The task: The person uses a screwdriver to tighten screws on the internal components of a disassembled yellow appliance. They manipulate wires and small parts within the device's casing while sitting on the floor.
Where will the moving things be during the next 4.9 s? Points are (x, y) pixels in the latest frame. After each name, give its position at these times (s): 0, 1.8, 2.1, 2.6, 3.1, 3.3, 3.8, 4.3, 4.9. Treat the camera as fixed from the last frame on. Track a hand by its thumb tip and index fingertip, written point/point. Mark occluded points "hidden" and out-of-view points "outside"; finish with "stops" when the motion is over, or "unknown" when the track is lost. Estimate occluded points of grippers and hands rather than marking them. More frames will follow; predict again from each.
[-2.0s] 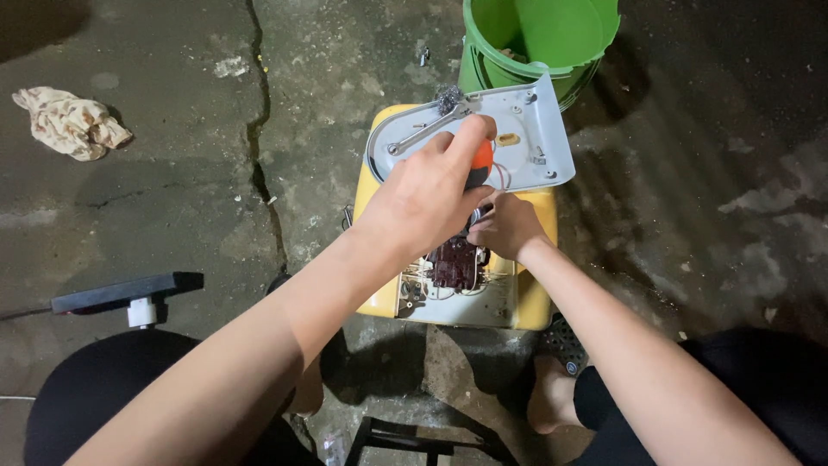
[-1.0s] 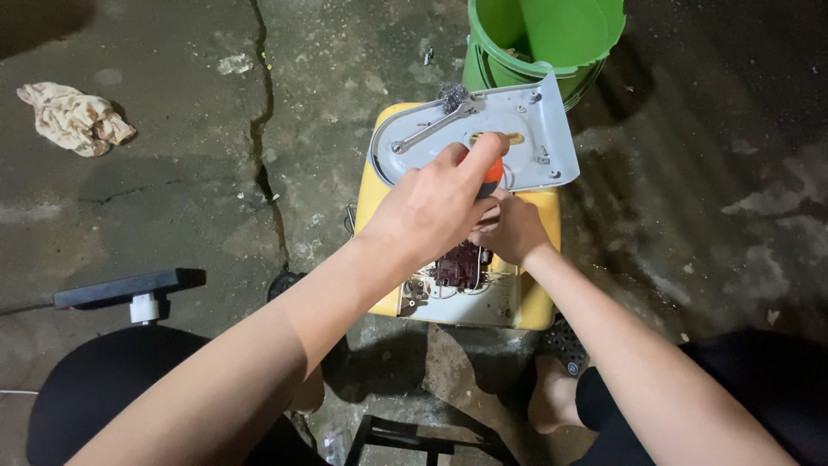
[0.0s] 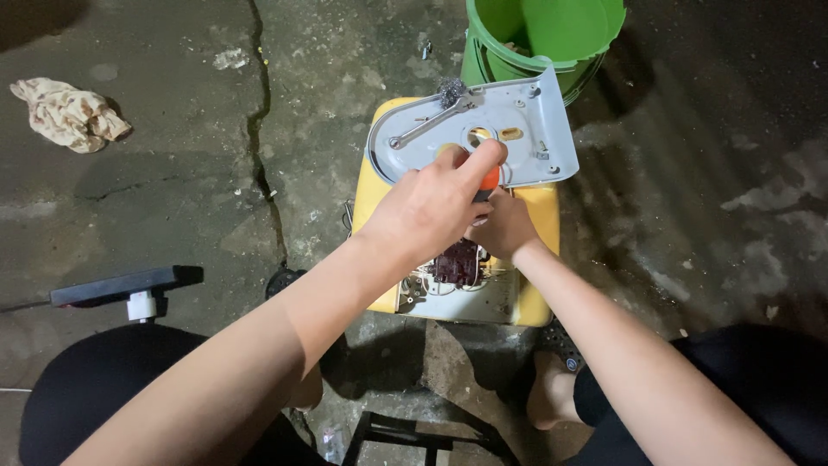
left hand: (482, 208)/(485, 162) (480, 200)/(494, 161) (477, 195)/(489, 156) (478, 188)/(489, 149) (481, 189)/(487, 150) (482, 187)/(488, 147) (481, 190)/(488, 149) (494, 193)/(503, 162) (482, 185)/(511, 133)
right hand: (472, 231)/(477, 213) (466, 229)/(474, 219) (460, 229)/(467, 219) (456, 231)/(462, 220) (462, 229)/(467, 217) (461, 230)/(466, 218) (463, 231)/(467, 218) (463, 230)/(467, 217) (471, 230)/(478, 218)

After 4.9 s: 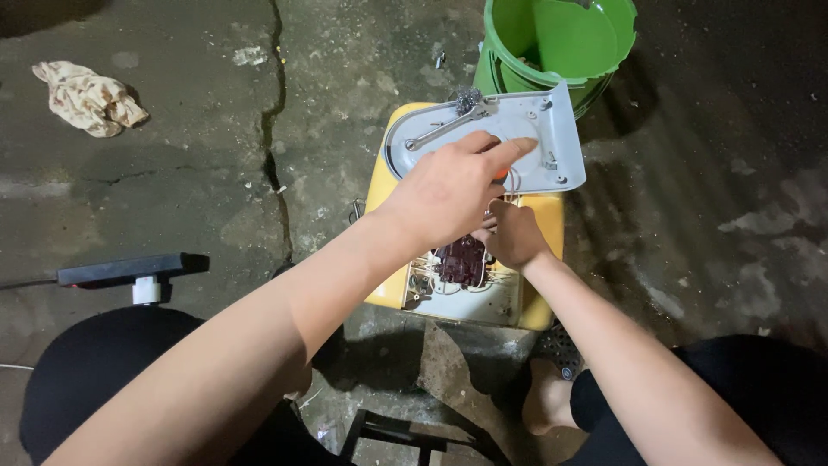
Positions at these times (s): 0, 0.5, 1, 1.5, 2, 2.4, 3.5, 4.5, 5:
orange and black screwdriver: (498, 177) (498, 173) (496, 173) (498, 166) (500, 165) (496, 163) (500, 158) stops
left hand: (498, 189)/(529, 140) (498, 188)/(526, 135) (507, 182)/(531, 139) (508, 179)/(522, 130) (503, 169)/(528, 134) (500, 165)/(522, 139) (498, 164)/(512, 136) (500, 163)/(517, 128) (501, 164)/(517, 128)
right hand: (477, 234)/(484, 223) (478, 237)/(481, 222) (475, 237)/(476, 224) (476, 238)/(477, 219) (469, 237)/(476, 218) (473, 235)/(473, 216) (478, 238)/(473, 217) (477, 245)/(454, 237) (471, 240)/(450, 236)

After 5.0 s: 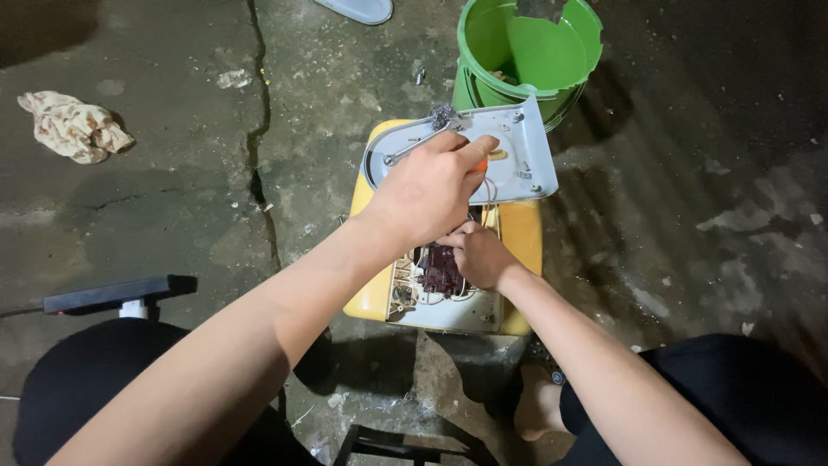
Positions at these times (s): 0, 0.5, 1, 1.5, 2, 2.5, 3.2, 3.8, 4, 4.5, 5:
left hand: (477, 175)/(491, 141) (482, 181)/(499, 148) (486, 186)/(495, 156) (485, 180)/(496, 154) (484, 179)/(496, 150) (484, 194)/(499, 153) (488, 188)/(500, 156) (485, 187)/(493, 145) (481, 183)/(491, 143) (478, 183)/(496, 145) (474, 194)/(492, 146)
right hand: (458, 250)/(438, 246) (455, 253)/(437, 247) (460, 246)/(442, 243) (458, 246)/(444, 246) (461, 247)/(467, 226) (462, 246)/(473, 224) (464, 252)/(472, 227) (467, 252)/(465, 228) (470, 252)/(462, 227) (472, 253)/(465, 233) (471, 253)/(468, 242)

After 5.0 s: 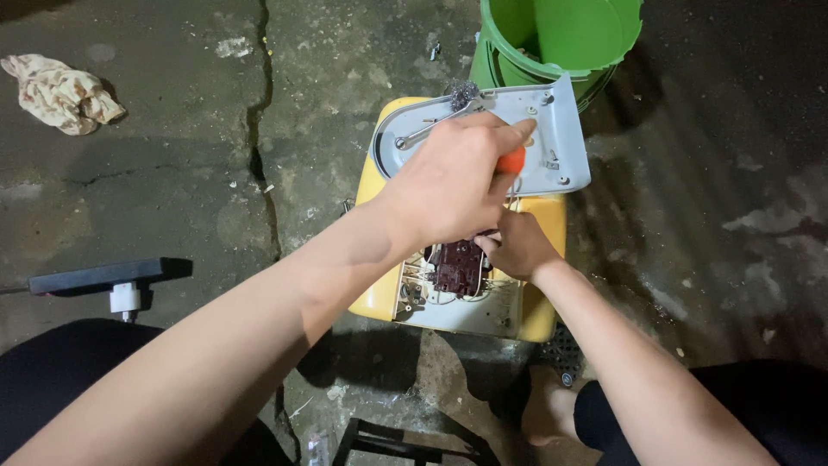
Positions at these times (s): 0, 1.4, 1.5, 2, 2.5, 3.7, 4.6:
orange and black screwdriver: (508, 163) (498, 151) (501, 155) (498, 152) (493, 155) (498, 161) (499, 160)
left hand: (500, 181)/(524, 127) (506, 168)/(527, 120) (499, 169)/(527, 123) (504, 171)/(524, 124) (507, 174)/(523, 133) (502, 178)/(527, 136) (508, 167)/(518, 156)
right hand: (486, 243)/(482, 230) (476, 250)/(455, 230) (474, 253)/(452, 231) (474, 255)/(453, 230) (474, 256)/(455, 229) (455, 240)/(457, 234) (454, 238)/(456, 234)

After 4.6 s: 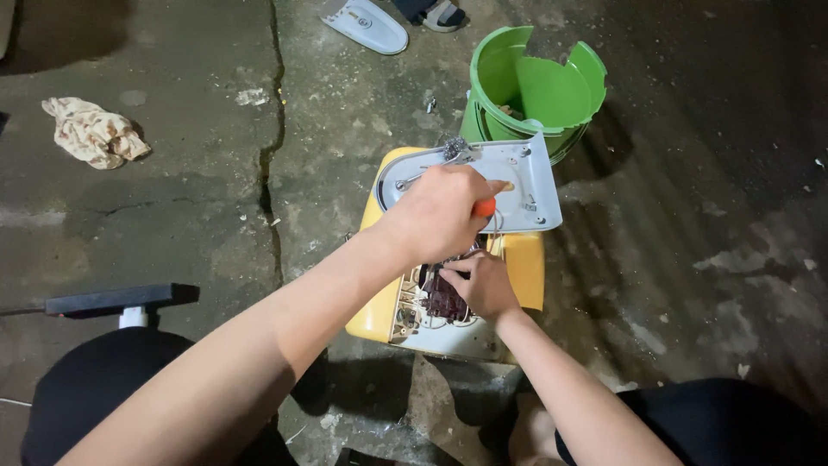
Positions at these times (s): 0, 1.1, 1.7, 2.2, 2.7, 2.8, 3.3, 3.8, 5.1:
left hand: (490, 215)/(498, 206) (489, 223)/(497, 194) (477, 215)/(480, 199) (484, 230)/(500, 194) (484, 222)/(491, 189) (479, 222)/(496, 189) (482, 225)/(499, 208) (490, 230)/(506, 195) (494, 231)/(509, 199)
right hand: (444, 275)/(446, 271) (445, 276)/(445, 269) (443, 278)/(445, 271) (445, 277)/(446, 270) (446, 277)/(447, 270) (444, 277)/(445, 270) (443, 274)/(443, 270) (443, 278)/(466, 257) (444, 277)/(466, 254)

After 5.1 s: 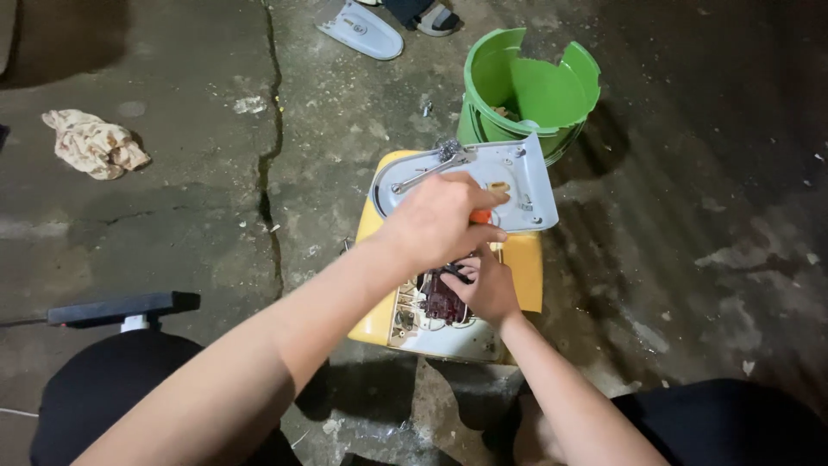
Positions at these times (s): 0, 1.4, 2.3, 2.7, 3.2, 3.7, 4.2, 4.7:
orange and black screwdriver: (479, 217) (469, 210) (479, 211) (467, 221) (481, 245) (483, 228) (506, 245) (504, 237)
left hand: (491, 235)/(505, 203) (485, 225)/(503, 200) (488, 229)/(503, 192) (475, 238)/(486, 198) (490, 259)/(503, 220) (487, 245)/(502, 201) (500, 256)/(528, 217) (506, 249)/(526, 220)
right hand: (444, 280)/(466, 257) (448, 284)/(441, 268) (446, 285)/(444, 275) (448, 283)/(442, 269) (463, 288)/(469, 292) (465, 295)/(457, 280) (475, 301)/(469, 289) (474, 303)/(475, 297)

